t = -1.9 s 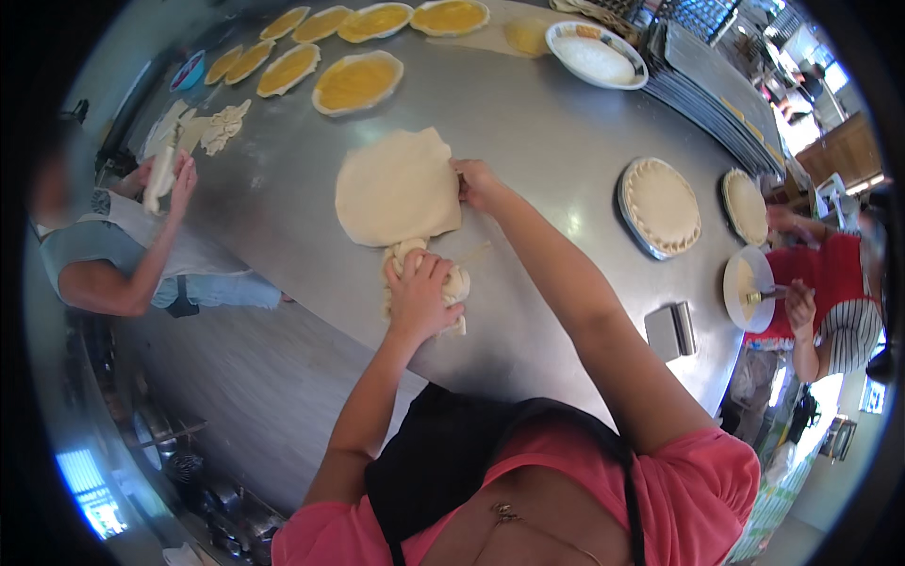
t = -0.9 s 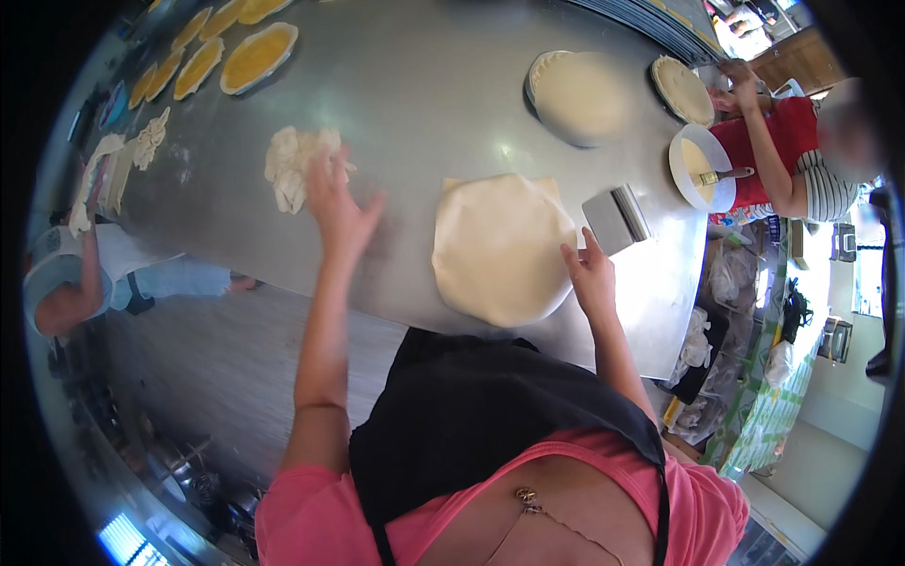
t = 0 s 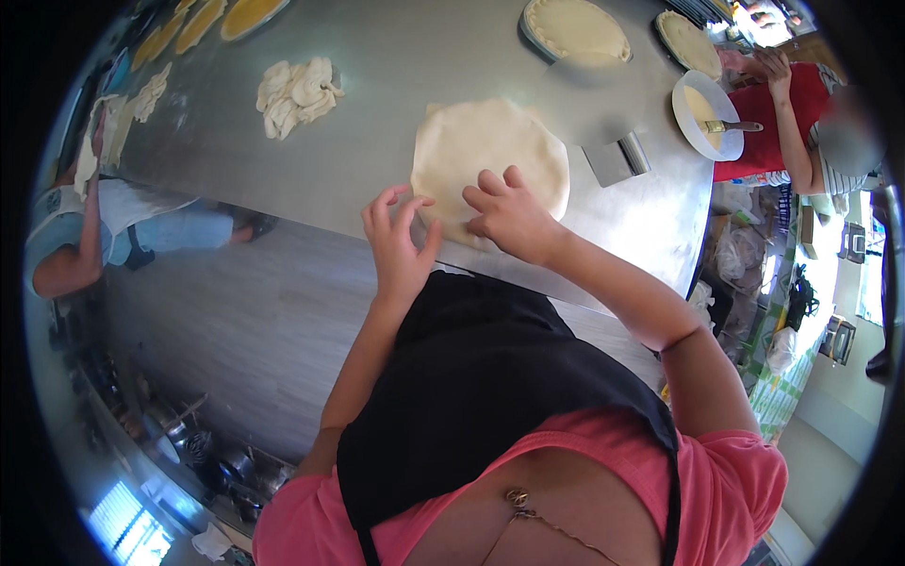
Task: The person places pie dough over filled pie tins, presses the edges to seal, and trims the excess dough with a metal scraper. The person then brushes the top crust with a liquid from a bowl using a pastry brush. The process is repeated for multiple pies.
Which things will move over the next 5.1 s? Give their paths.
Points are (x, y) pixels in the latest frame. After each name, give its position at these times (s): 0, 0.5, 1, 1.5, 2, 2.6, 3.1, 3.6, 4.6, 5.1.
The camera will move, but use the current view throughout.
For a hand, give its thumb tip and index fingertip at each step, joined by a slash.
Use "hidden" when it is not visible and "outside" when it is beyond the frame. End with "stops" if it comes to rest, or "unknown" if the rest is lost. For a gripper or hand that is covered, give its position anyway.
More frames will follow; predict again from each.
dough-covered pie in metal tin: (489, 170) (489, 170) (489, 170) (489, 170) (489, 170) (489, 170) (450, 133) (451, 124) stops
left hand: (437, 224)/(430, 202) (413, 219)/(405, 203) (400, 210)/(392, 194) (396, 188)/(392, 172) (399, 179)/(397, 162) (419, 187)/(418, 173) (471, 213)/(479, 198) (474, 221)/(487, 219) (403, 191)/(411, 190) (430, 179)/(440, 183)
right hand: (487, 234)/(484, 234) (466, 222)/(467, 224) (448, 207)/(449, 208) (442, 187)/(440, 187) (439, 168)/(440, 166) (459, 134)/(460, 132) (426, 183)/(425, 184) (442, 178)/(440, 179) (406, 150)/(408, 149) (417, 143)/(417, 143)

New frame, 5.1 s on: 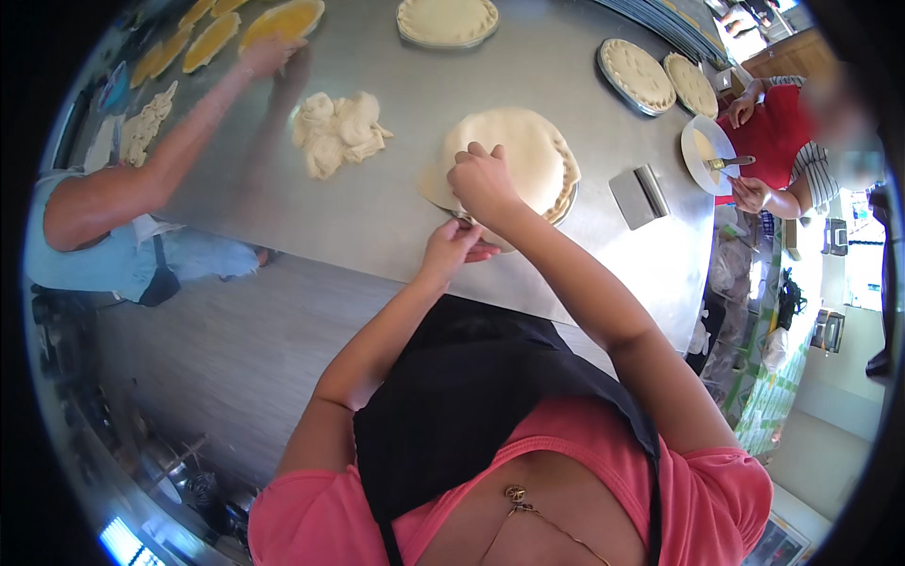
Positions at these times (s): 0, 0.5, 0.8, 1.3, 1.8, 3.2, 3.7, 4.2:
dough-covered pie in metal tin: (505, 173) (539, 180) (539, 180) (539, 180) (533, 185) stops
left hand: (482, 224)/(487, 227) (496, 262)/(502, 272) (470, 245)/(479, 247) (475, 223)/(479, 217) (502, 243)/(507, 246) (483, 255)/(491, 245) (475, 239)/(487, 233) (469, 211)/(478, 203)
right hand: (466, 188)/(466, 188) (512, 217)/(506, 216) (509, 202)/(506, 203) (498, 180)/(497, 181) (494, 206)/(491, 205) (501, 214)/(499, 215) (500, 202)/(497, 200) (499, 176)/(500, 173)

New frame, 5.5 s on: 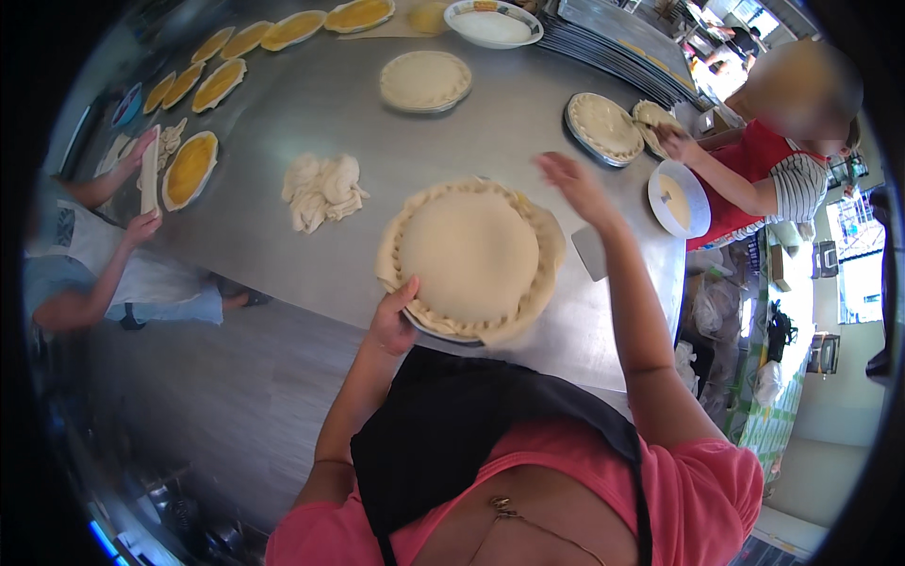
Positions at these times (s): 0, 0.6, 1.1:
dough-covered pie in metal tin: (470, 259) (467, 176) (474, 189)
metal dough scraper: (593, 252) (573, 263) (545, 252)
left hand: (408, 275)/(427, 261) (477, 217)/(469, 195) (470, 241)/(463, 210)
right hand: (545, 171)/(549, 171) (578, 272)/(591, 252) (565, 261)/(576, 248)

